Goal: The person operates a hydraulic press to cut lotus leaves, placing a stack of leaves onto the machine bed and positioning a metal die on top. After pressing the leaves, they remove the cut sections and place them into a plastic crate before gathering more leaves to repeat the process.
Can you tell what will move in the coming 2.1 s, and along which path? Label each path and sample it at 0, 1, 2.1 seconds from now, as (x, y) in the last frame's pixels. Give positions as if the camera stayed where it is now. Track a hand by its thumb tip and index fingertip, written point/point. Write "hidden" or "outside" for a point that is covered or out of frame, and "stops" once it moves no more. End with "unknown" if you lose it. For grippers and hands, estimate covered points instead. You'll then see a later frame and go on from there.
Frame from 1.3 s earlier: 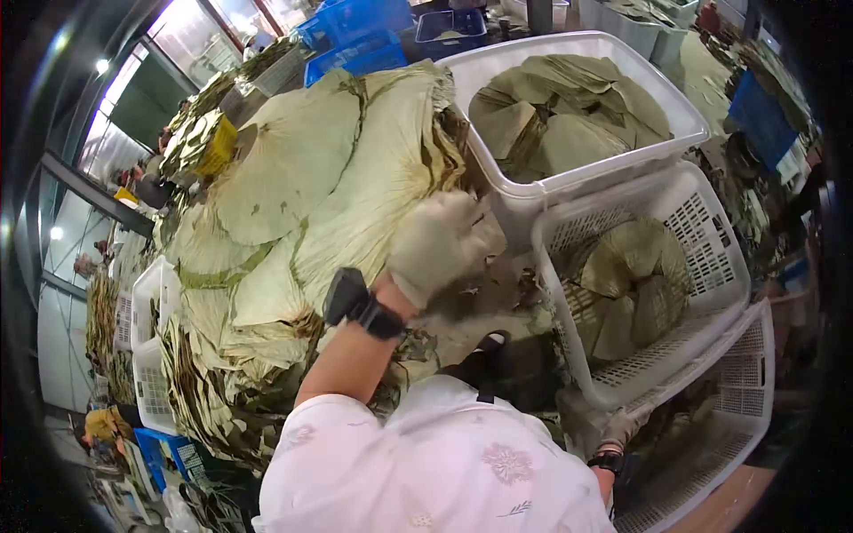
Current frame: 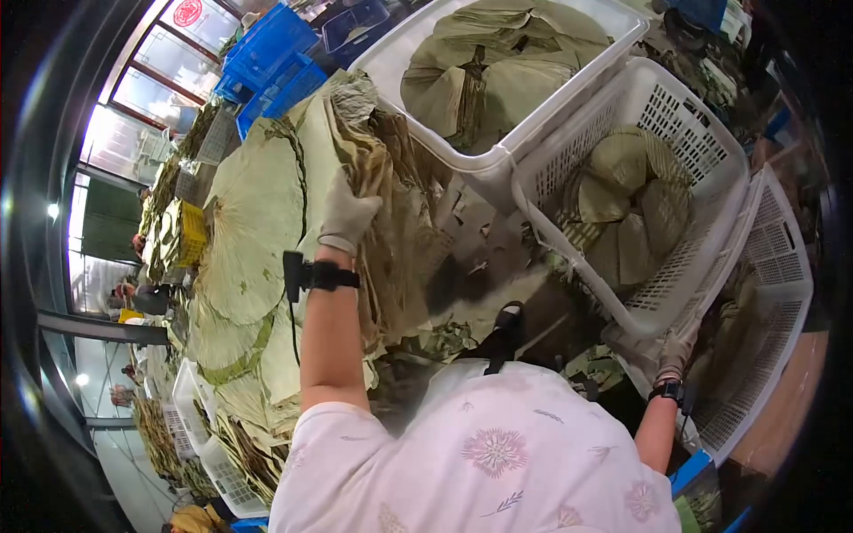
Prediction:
large folded dried lotus leaf: (333, 187) (522, 165) hidden
left hand: (381, 195)/(357, 166) (511, 287)/(547, 245) (800, 373)/(807, 345)
right hand: (672, 333)/(698, 317) (591, 227)/(562, 207) unknown

